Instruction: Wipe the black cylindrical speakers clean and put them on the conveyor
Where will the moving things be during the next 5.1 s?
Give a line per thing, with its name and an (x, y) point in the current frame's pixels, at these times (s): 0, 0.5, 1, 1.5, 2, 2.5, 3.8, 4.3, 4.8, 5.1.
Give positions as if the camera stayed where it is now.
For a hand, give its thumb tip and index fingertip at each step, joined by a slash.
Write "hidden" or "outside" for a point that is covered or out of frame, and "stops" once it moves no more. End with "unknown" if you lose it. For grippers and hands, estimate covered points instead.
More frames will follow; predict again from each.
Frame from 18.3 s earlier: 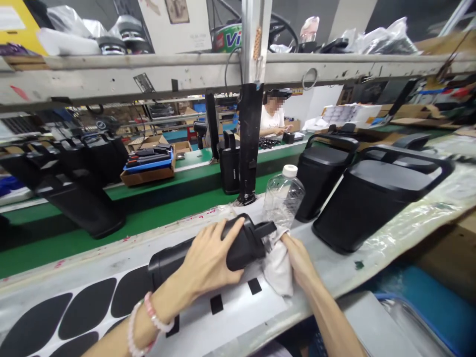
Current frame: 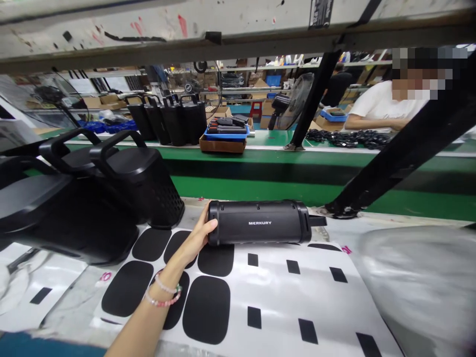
white cloth: hidden hidden (292, 218) (269, 231) (347, 245) (279, 226) (358, 264) (316, 204) (302, 205) (302, 204)

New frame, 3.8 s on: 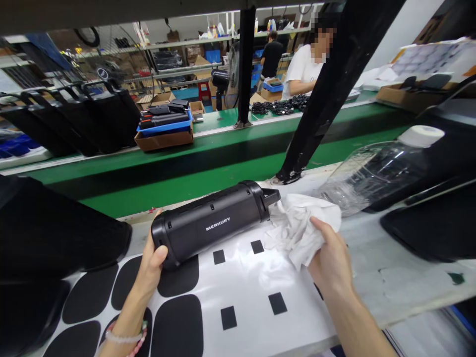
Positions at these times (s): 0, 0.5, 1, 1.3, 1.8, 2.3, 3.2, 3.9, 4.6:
black cylindrical speaker: (210, 224) (210, 224) (209, 223) (210, 224) (211, 224) (210, 222) (223, 233) (238, 230) (250, 242)
white cloth: (303, 226) (260, 182) (249, 187) (249, 186) (250, 188) (248, 189) (261, 195) (275, 183) (295, 204)
right hand: (307, 216)/(304, 212) (233, 208)/(243, 172) (231, 210)/(234, 176) (231, 211)/(235, 178) (242, 214)/(236, 181) (240, 202)/(238, 182) (249, 207)/(244, 191) (277, 184)/(274, 193) (306, 200)/(300, 207)

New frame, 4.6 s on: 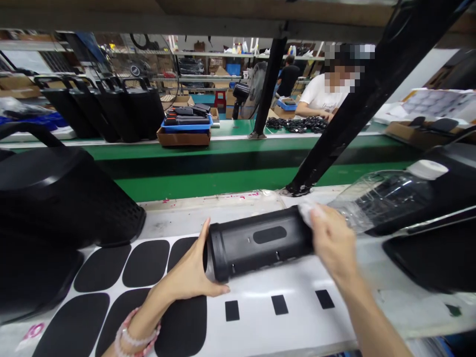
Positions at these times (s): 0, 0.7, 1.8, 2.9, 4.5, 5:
black cylindrical speaker: (262, 241) (266, 248) (269, 243) (260, 239) (276, 242) (266, 234)
white cloth: (309, 212) (313, 209) (325, 209) (339, 232) hidden (357, 190)
left hand: (222, 286)/(204, 218) (216, 287)/(212, 223) (219, 282)/(211, 219) (213, 259)/(190, 214) (208, 354)/(181, 205) (209, 264)/(186, 193)
right hand: (320, 210)/(312, 217) (317, 210)/(306, 214) (320, 207)/(316, 221) (333, 238)/(330, 219) (339, 230)/(330, 212) (368, 205)/(341, 201)

